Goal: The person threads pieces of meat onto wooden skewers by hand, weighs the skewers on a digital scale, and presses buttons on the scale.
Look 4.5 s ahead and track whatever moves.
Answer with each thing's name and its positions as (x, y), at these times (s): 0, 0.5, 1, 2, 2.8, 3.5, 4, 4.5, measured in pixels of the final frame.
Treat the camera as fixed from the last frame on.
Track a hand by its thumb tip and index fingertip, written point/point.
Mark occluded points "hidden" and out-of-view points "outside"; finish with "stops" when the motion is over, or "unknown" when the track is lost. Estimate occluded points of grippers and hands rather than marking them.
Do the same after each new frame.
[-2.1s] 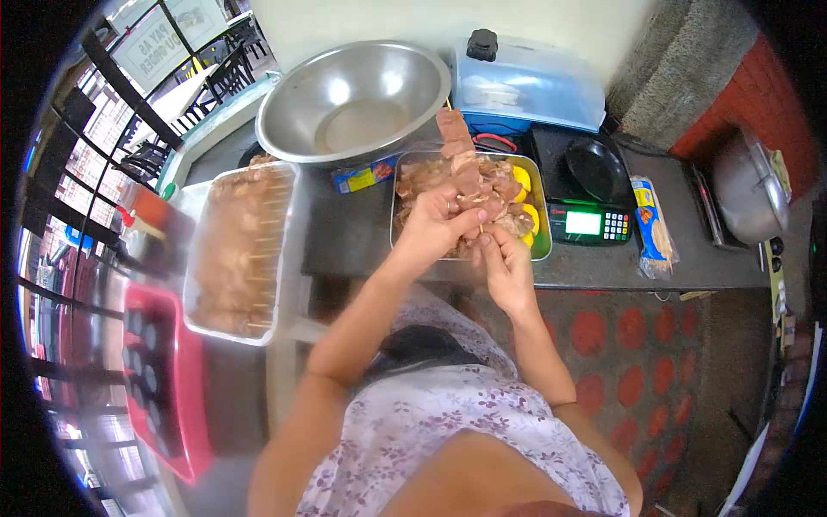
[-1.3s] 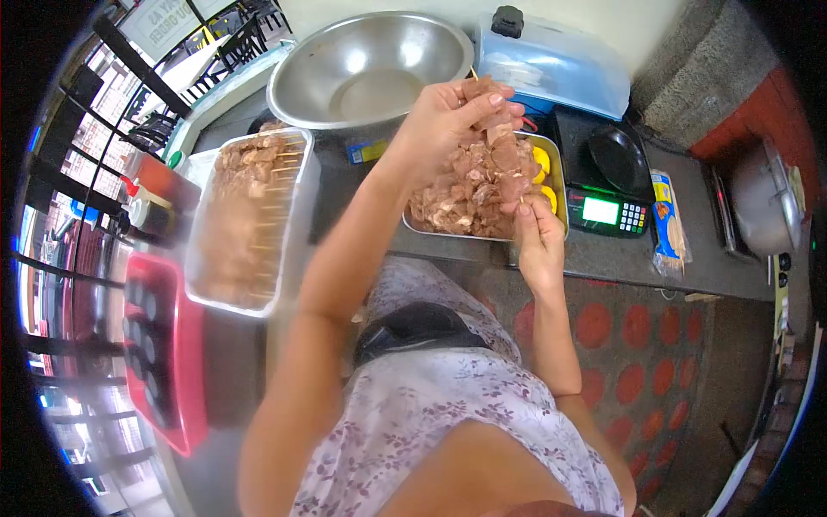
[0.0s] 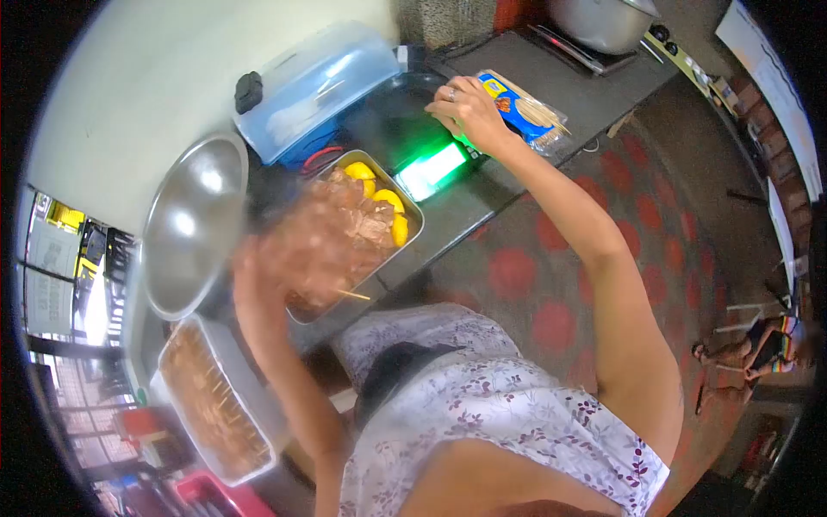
small black plate: (406, 103) (406, 103) (401, 115) (274, 266) (258, 284) stops
left hand: (255, 253)/(254, 234) (249, 258)/(255, 236) (251, 221)/(257, 204) (252, 280)/(256, 268) (242, 310)/(247, 290) (242, 316)/(248, 297) (241, 318)/(246, 303) (237, 310)/(243, 294)
right hand: (440, 112)/(433, 106) (478, 94)/(468, 86) (422, 135)/(416, 129) (503, 143)/(499, 128) (489, 140)/(487, 121) (490, 145)/(485, 119) (499, 144)/(498, 122) (499, 147)/(490, 127)

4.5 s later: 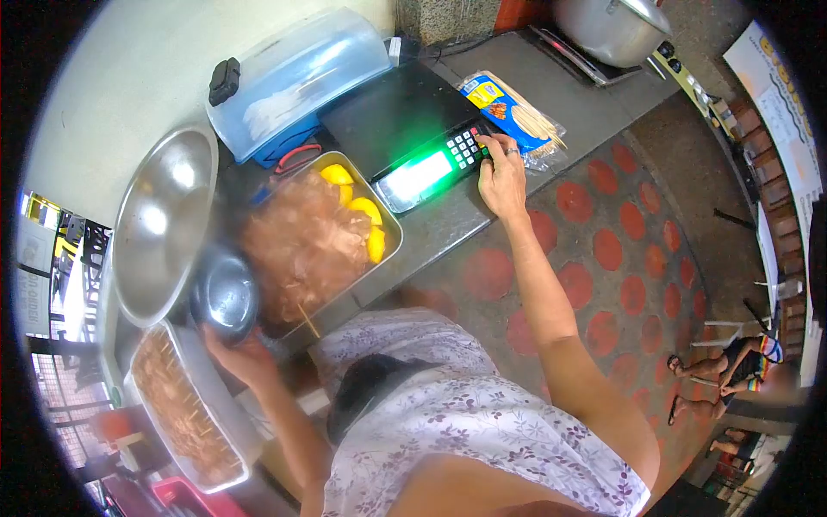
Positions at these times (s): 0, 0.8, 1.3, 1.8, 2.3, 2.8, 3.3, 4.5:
small black plate: (224, 295) (237, 287) (238, 284) (264, 241) (399, 108) (400, 103) (399, 106) (373, 119)
left hand: (204, 324)/(211, 305) (212, 316)/(218, 296) (211, 313)/(218, 293) (249, 269)/(240, 254) (382, 106)/(374, 103) (232, 248)/(203, 220) (212, 346)/(188, 337) (219, 334)/(202, 324)
right hand: (490, 159)/(483, 136) (490, 163)/(481, 135) (491, 164)/(482, 135) (491, 156)/(497, 130) (455, 101)/(452, 99) (432, 86)/(439, 79) (431, 91)/(437, 83) unknown

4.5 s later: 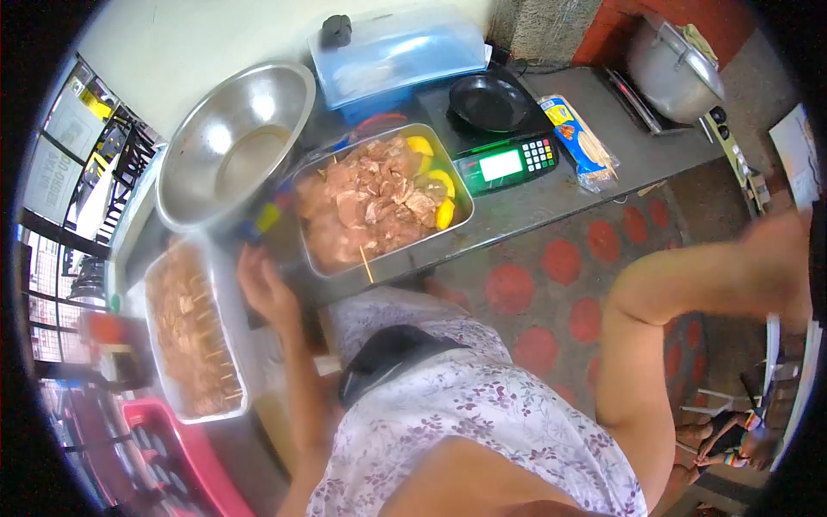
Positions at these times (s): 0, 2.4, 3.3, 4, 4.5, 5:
right hand: (791, 185)/(805, 172) (655, 122)/(661, 92) (510, 124)/(505, 115) (531, 118)/(528, 106) (527, 120)/(522, 108) (509, 125)/(503, 116)

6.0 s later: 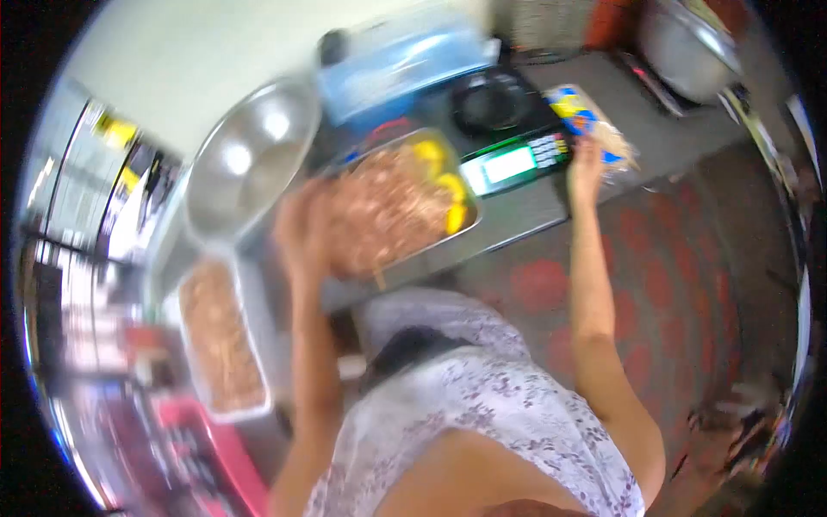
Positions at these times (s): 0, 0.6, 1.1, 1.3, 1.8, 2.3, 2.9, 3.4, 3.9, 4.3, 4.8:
wooden skewer with meat pieces: (359, 227) (363, 221) (480, 108) (494, 103) (492, 104) (492, 104) (494, 104) (408, 200) stops
left hand: (319, 198)/(313, 181) (308, 228)/(303, 217) (297, 270)/(283, 257) stops
right hand: (583, 138)/(580, 131) (384, 273)/(381, 282) (535, 139)/(529, 146) (550, 122)/(548, 131) (598, 148)/(586, 148) (592, 148)/(582, 150) (537, 129)/(538, 133) (520, 177)/(523, 168) (566, 132)/(565, 125) (563, 132)/(565, 127) (558, 130)/(563, 126)

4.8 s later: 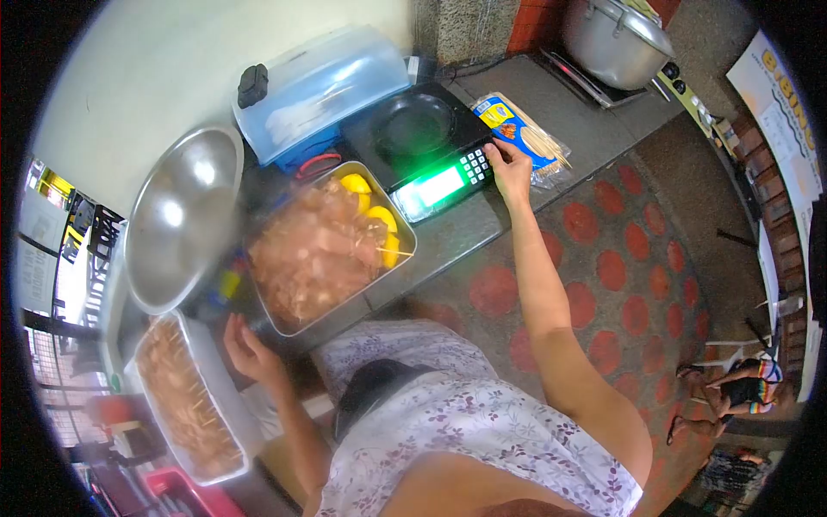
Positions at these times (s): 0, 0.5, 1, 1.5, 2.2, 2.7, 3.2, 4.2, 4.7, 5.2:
wooden skewer with meat pieces: (341, 242) (341, 242) (341, 242) (341, 242) (341, 234) (303, 224) (294, 203) (293, 214) (287, 204) (287, 204)
left hand: (244, 326)/(232, 313) (245, 325)/(235, 313) (245, 326)/(235, 314) (242, 326)/(235, 315) (265, 266)/(266, 258) (251, 231)/(259, 209) (299, 252)/(295, 227) (228, 214)/(237, 200) (286, 234)/(296, 227) (304, 239)/(311, 228)
right hand: (489, 144)/(493, 138) (490, 149)/(494, 140) (490, 146)/(493, 141) (429, 151)/(422, 142) (369, 247)/(372, 242) (344, 263)/(340, 261) (327, 254)/(321, 259) (329, 261)/(324, 260) (319, 256)/(314, 259) (317, 255)/(313, 262)

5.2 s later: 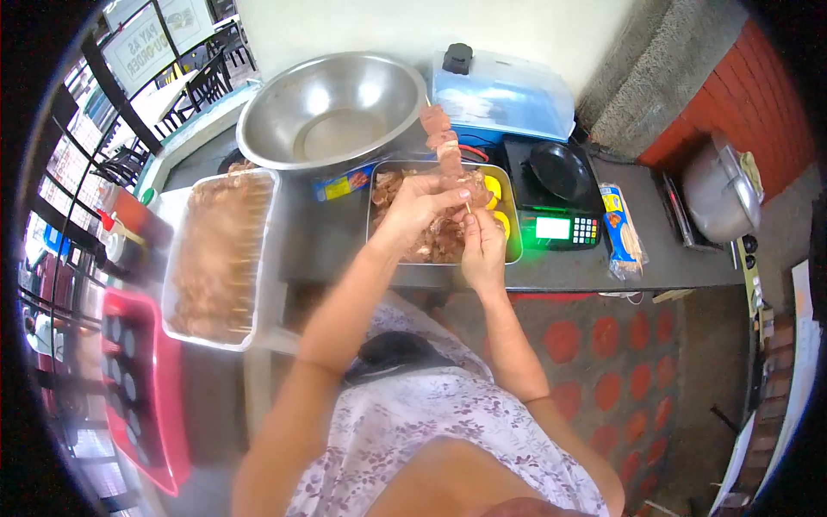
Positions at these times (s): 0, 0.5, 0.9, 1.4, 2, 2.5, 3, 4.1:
left hand: (467, 192)/(472, 189) (462, 180)/(466, 184) (461, 178)/(464, 195) (441, 166)/(445, 179) (435, 154)/(445, 165) (432, 158)/(442, 168) (434, 156)/(440, 168) (426, 150)/(432, 164)
right hand: (471, 210)/(458, 214) (470, 214)/(456, 216) (467, 223)/(459, 221) (467, 217)/(458, 213) (457, 222)/(447, 224) stops

